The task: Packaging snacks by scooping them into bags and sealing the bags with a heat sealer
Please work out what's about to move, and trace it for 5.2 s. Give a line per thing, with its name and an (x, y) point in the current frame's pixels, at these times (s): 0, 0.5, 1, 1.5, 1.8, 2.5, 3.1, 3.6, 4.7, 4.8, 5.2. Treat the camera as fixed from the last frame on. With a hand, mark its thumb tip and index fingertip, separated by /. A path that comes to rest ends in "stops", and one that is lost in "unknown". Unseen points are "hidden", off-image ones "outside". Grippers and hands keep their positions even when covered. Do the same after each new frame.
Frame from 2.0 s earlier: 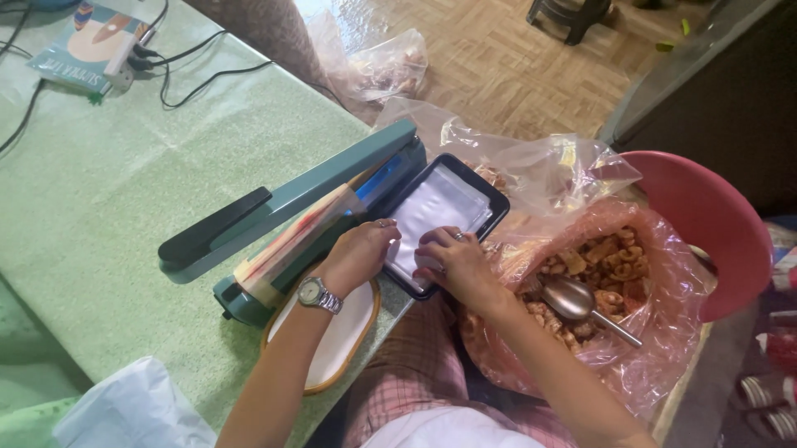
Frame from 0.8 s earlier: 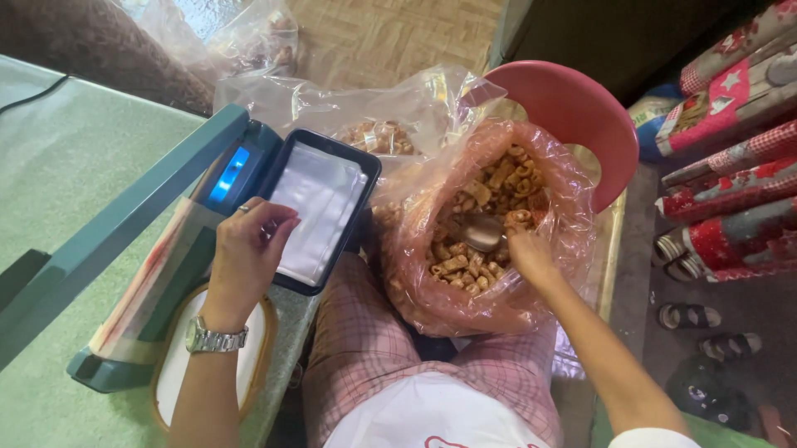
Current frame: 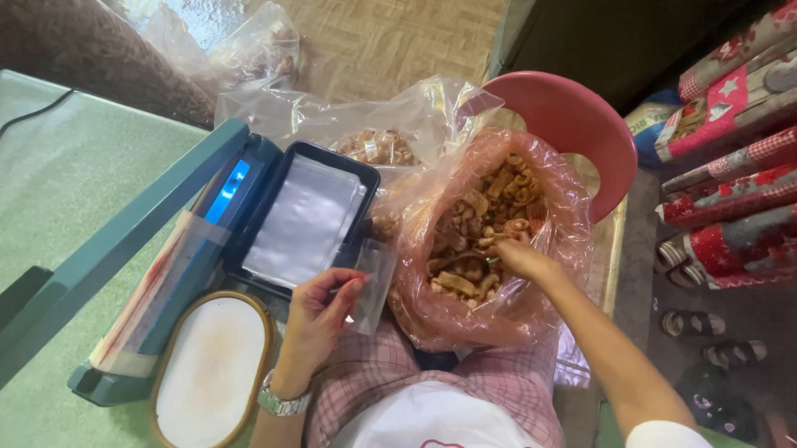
metal scoop: (479, 255) (464, 268) (476, 256) (504, 262) (524, 269) (535, 258) (534, 251) (543, 254) (493, 296) stops
small clear plastic bag: (370, 285) (391, 283) (384, 281) (407, 254) (444, 247) (491, 238) (497, 241) (491, 245) (465, 242) (471, 242) (483, 256)
left hand: (359, 281)/(367, 283) (389, 287)/(380, 285) (379, 291)/(379, 282) (404, 270)/(404, 262) (447, 261)/(447, 257) (488, 251)/(486, 245) (490, 248)/(490, 243) (474, 245)/(474, 239) (453, 235)/(451, 230) (461, 231)/(458, 224) (490, 311)/(495, 275)
right hand: (509, 260)/(483, 258) (480, 290)/(468, 278) (508, 268)/(503, 248) (519, 284)/(509, 271) (539, 296)/(530, 280) (561, 287)/(556, 272) (566, 259)/(562, 267) (576, 253)/(569, 271) (483, 271)/(485, 241) (488, 257)/(493, 251) (482, 234)/(485, 233)

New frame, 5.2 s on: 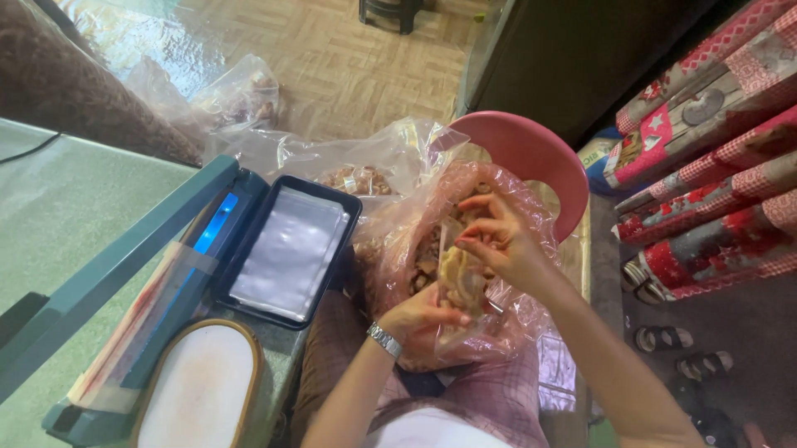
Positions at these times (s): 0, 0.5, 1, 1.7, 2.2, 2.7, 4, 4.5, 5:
small clear plastic bag: (461, 271) (473, 270) (485, 268) (465, 265) (456, 260) (465, 257) (443, 268) (440, 254) (322, 279)
long flat snack strip: hidden hidden hidden hidden (474, 243) (474, 241) (518, 191) hidden hidden
left hand: (470, 324)/(473, 291) (467, 324)/(465, 270) (450, 328)/(464, 249) (434, 285)/(452, 233) (452, 292)/(438, 231) (451, 285)/(442, 237) (415, 271)/(465, 269) (420, 247)/(447, 243) (316, 321)/(296, 256)
right hand: (458, 249)/(461, 249) (495, 291)/(485, 263) (505, 282)/(491, 255) (480, 291)/(469, 266) (483, 275)/(503, 265) (487, 262)/(491, 254) (545, 181)/(546, 175) (437, 308)/(458, 201) (352, 285)/(354, 224)

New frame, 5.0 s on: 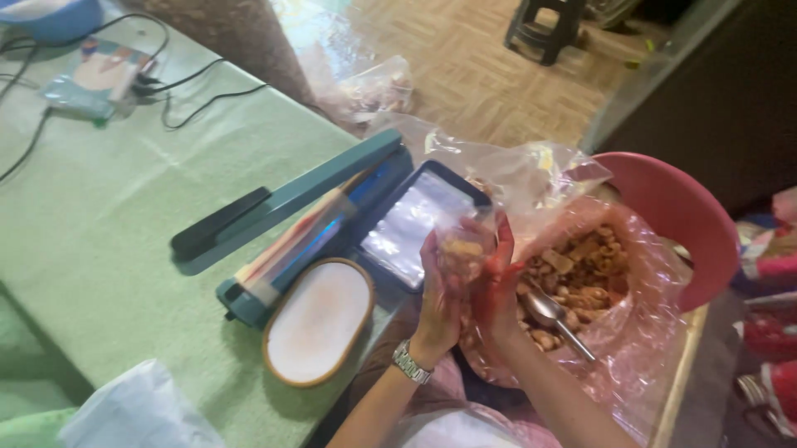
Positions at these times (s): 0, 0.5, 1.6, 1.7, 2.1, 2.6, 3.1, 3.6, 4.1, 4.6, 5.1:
small clear plastic bag: (461, 253) (494, 270) (483, 287) (485, 288) (499, 297) (487, 282) (332, 271) (305, 297) (301, 311) (329, 291) (318, 274)
small round snack piece: hidden hidden hidden (530, 275) (505, 289) (474, 279) hidden hidden hidden hidden hidden
left hand: (463, 280)/(442, 226) (529, 306)/(495, 251) (500, 314)/(470, 271) (504, 317)/(473, 271) (519, 326)/(498, 272) (509, 318)/(481, 269) (345, 324)/(297, 257) (289, 284)/(277, 266) (261, 295)/(256, 310) (277, 260)/(272, 257) (271, 248)/(245, 239)
right hand: (487, 266)/(493, 217) (589, 249)/(588, 233) (514, 305)/(521, 295) (532, 295)/(535, 277) (515, 303)/(523, 296) (568, 303)/(532, 236) (395, 283)/(347, 237) (321, 285)/(309, 257) (340, 270)/(344, 271) (309, 235)/(315, 232) (314, 223)/(298, 216)

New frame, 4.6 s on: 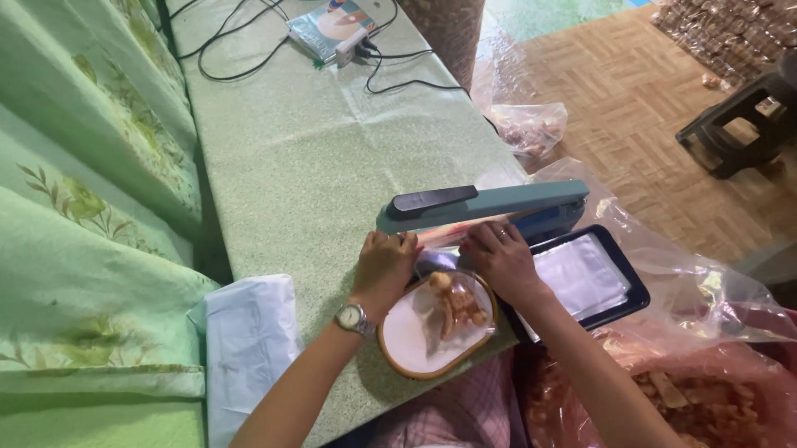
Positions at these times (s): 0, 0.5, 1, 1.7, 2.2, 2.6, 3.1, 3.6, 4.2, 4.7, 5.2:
small clear plastic bag: (453, 302) (448, 281) (453, 286) (455, 288) (452, 280) (452, 280) (451, 281) (448, 284) (447, 276) (481, 296) (617, 362)
teal heat sealer with hinged arm: (484, 204) (484, 204) (484, 204) (481, 221) (481, 223) (481, 222) (476, 222) (475, 222) (475, 215) (482, 201) (482, 201)
left hand: (417, 250)/(411, 245) (416, 237)/(398, 218) (406, 239)/(415, 239) (427, 223)/(428, 220) (404, 221)/(408, 220) (405, 209)/(402, 201) (409, 201)/(404, 212) (405, 201)/(404, 211) (419, 198)/(406, 200) (483, 190)/(466, 138) (593, 364)/(569, 281)
right hand: (461, 244)/(466, 244) (462, 233)/(452, 220) (486, 138)/(469, 125) (384, 197)/(387, 189) (396, 212)/(383, 183) (403, 177)/(394, 161) (462, 258)/(457, 259) (447, 274)/(452, 267) (449, 263)/(454, 253) (485, 328)/(482, 273) (600, 381)/(582, 361)

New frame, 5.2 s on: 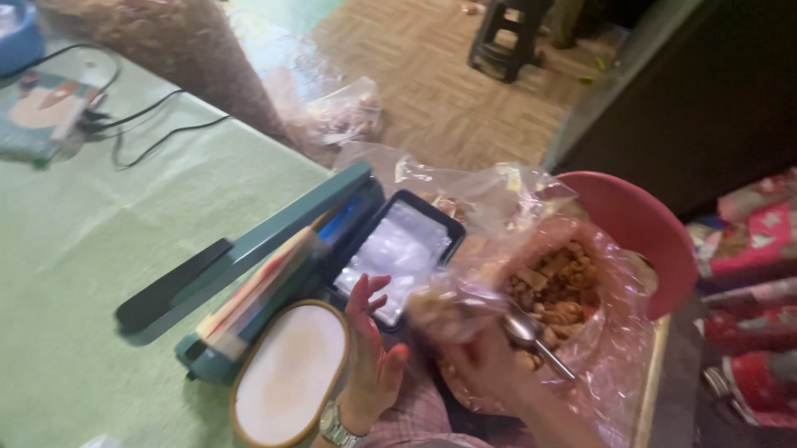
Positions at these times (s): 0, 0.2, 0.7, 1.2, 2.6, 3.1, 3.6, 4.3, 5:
metal scoop: (524, 331) (524, 331) (524, 331) (524, 331) (528, 323) (528, 332) (518, 338) (545, 336) (557, 332)
small clear plastic bag: (448, 311) (550, 222) hidden hidden hidden hidden hidden hidden hidden
small clear plastic bag: hidden hidden (396, 248) (395, 252) (438, 330) (455, 339) (430, 327) (482, 306) (497, 302)
left hand: (398, 349)/(362, 277) (414, 306)/(397, 273) (370, 283)/(375, 273) (357, 299)/(365, 283) (424, 333)/(433, 315) (436, 351)/(442, 345) (433, 346)/(423, 342) (497, 333)/(488, 328) (503, 297)/(499, 307)
right hand: (442, 337)/(423, 328) (519, 230)/(544, 201) (385, 312)/(381, 294) (383, 307)/(384, 295) (538, 338)/(534, 321) (542, 322)/(531, 331) (547, 356)/(536, 343) (571, 367)/(562, 348) (572, 371)/(574, 356)

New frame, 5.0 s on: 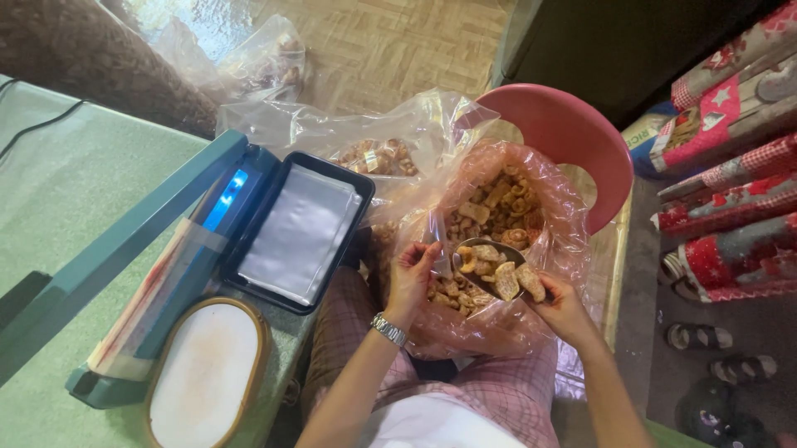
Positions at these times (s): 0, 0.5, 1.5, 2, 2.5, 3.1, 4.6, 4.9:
metal scoop: (494, 270) (502, 276) (515, 276) (543, 276) (528, 267) (518, 254) (474, 307) (474, 307)
small clear plastic bag: (432, 250) (432, 251) (453, 261) (480, 233) (482, 245) (488, 257) (418, 258) (384, 252)
left hand: (437, 244)/(436, 255) (440, 265)/(439, 242) (442, 249)/(439, 246) (490, 250)/(486, 252) (495, 254)/(494, 251) (485, 255)/(483, 250) (420, 324)/(423, 229) (372, 309)/(317, 220)
right hand: (516, 302)/(517, 287) (525, 311)/(524, 295) (539, 316)/(540, 296) (591, 310)/(587, 299) (574, 293)/(564, 279) (545, 262)/(542, 269) (436, 332)/(462, 203) (392, 296)/(428, 214)

